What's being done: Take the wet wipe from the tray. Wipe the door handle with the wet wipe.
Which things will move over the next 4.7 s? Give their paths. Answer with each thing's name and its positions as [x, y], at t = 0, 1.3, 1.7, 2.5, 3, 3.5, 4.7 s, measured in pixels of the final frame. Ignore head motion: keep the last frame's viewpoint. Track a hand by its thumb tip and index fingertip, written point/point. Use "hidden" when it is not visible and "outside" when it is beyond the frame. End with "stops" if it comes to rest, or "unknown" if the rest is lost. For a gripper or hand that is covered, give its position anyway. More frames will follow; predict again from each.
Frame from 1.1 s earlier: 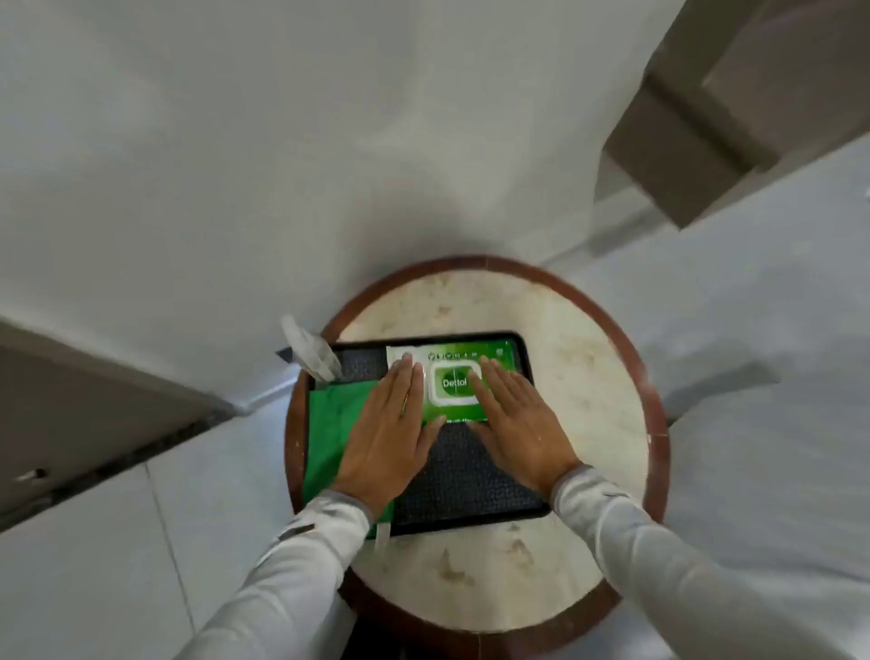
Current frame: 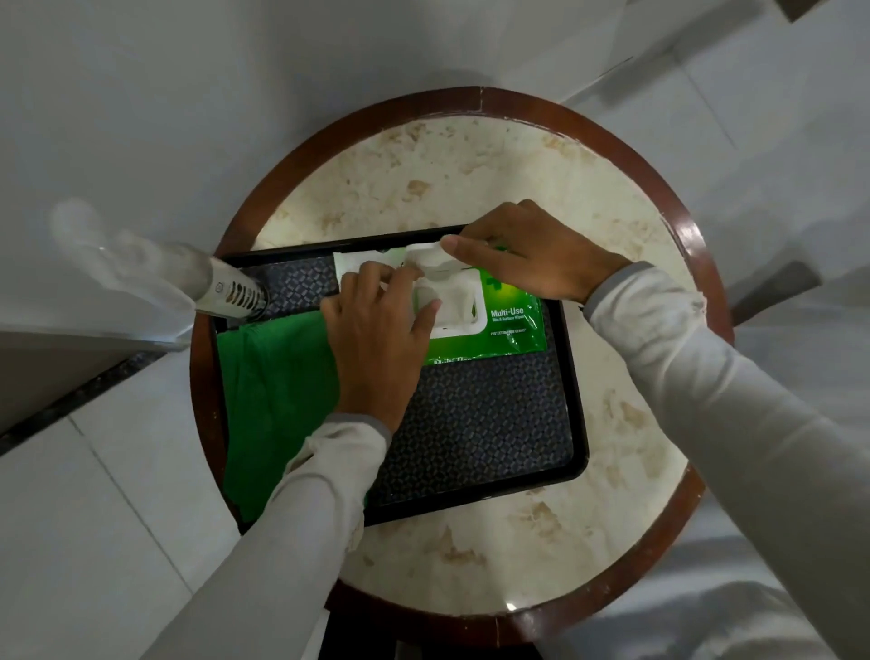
flip lid of green wet wipe pack: [440, 259] hidden [374, 325] stops

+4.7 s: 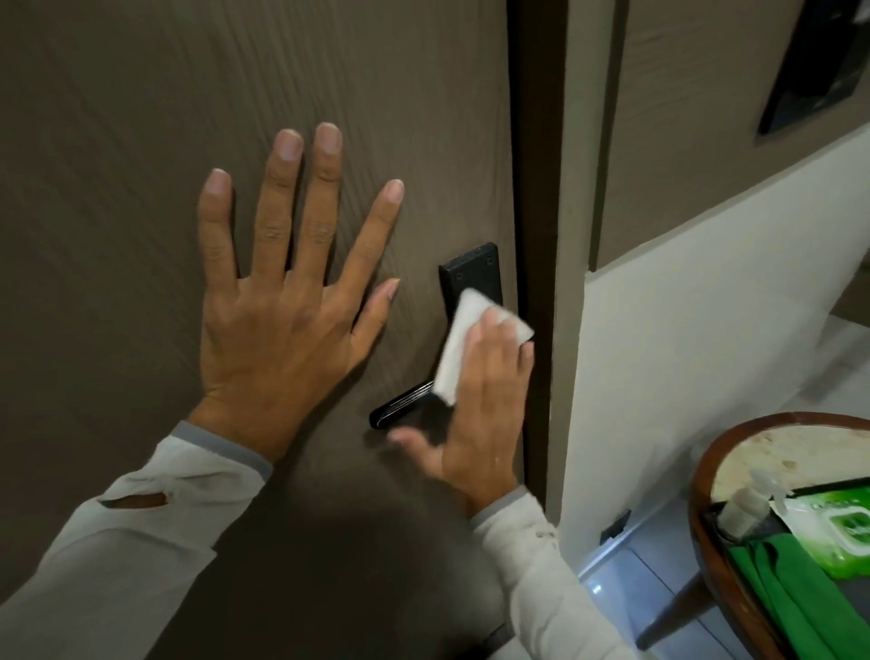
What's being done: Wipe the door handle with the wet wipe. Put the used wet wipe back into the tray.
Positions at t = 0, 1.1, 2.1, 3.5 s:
white wet wipe: [478, 340] [481, 368] [454, 354] outside
left hand: [381, 264]/[371, 170] [389, 271]/[375, 176] [387, 269]/[374, 171] outside
right hand: [384, 417]/[471, 320] [365, 459]/[470, 361] [390, 412]/[425, 342] outside

